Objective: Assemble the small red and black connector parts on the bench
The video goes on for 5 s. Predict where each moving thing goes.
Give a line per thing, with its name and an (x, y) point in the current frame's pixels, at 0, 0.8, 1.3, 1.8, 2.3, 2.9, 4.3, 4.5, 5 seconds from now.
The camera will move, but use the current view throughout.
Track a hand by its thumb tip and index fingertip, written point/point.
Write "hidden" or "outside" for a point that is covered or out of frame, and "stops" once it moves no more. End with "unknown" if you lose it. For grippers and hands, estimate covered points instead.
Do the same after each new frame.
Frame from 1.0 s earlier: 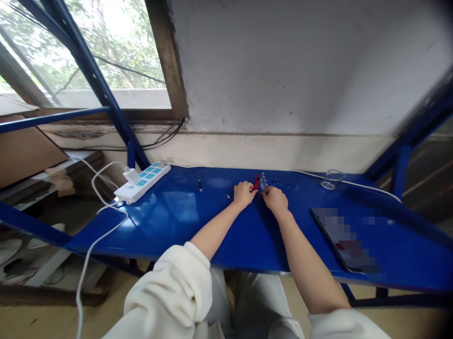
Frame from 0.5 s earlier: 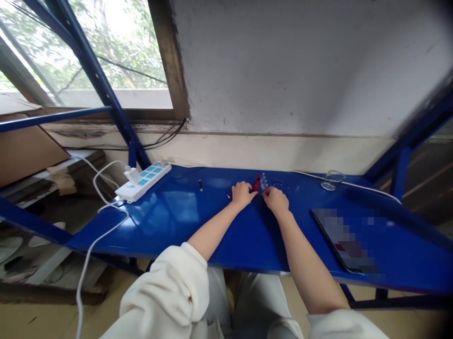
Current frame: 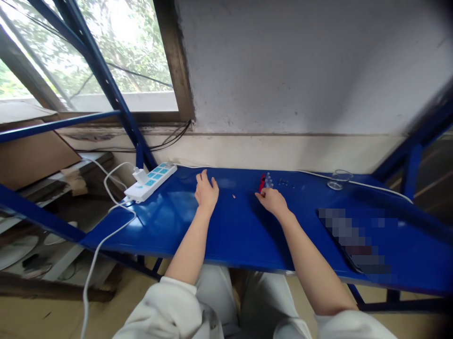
small black connector with a silver tip: (216, 186) (232, 185) (242, 187) (243, 186) (242, 188) hidden (252, 193) (258, 191) (258, 193)
left hand: (215, 179)/(208, 170) (228, 182)/(229, 182) (242, 187)/(242, 184) (241, 185)/(241, 185) (238, 185)/(238, 193) (236, 182)/(234, 193) (254, 195)/(252, 194) (262, 195)/(260, 195) (262, 197)/(258, 196)
right hand: (258, 194)/(262, 200) (250, 191)/(252, 194) (249, 186)/(249, 196) (250, 186)/(248, 194) (249, 187)/(248, 195) (246, 190)/(245, 194) (269, 201)/(268, 201) (271, 198)/(273, 198) (269, 199)/(272, 198)

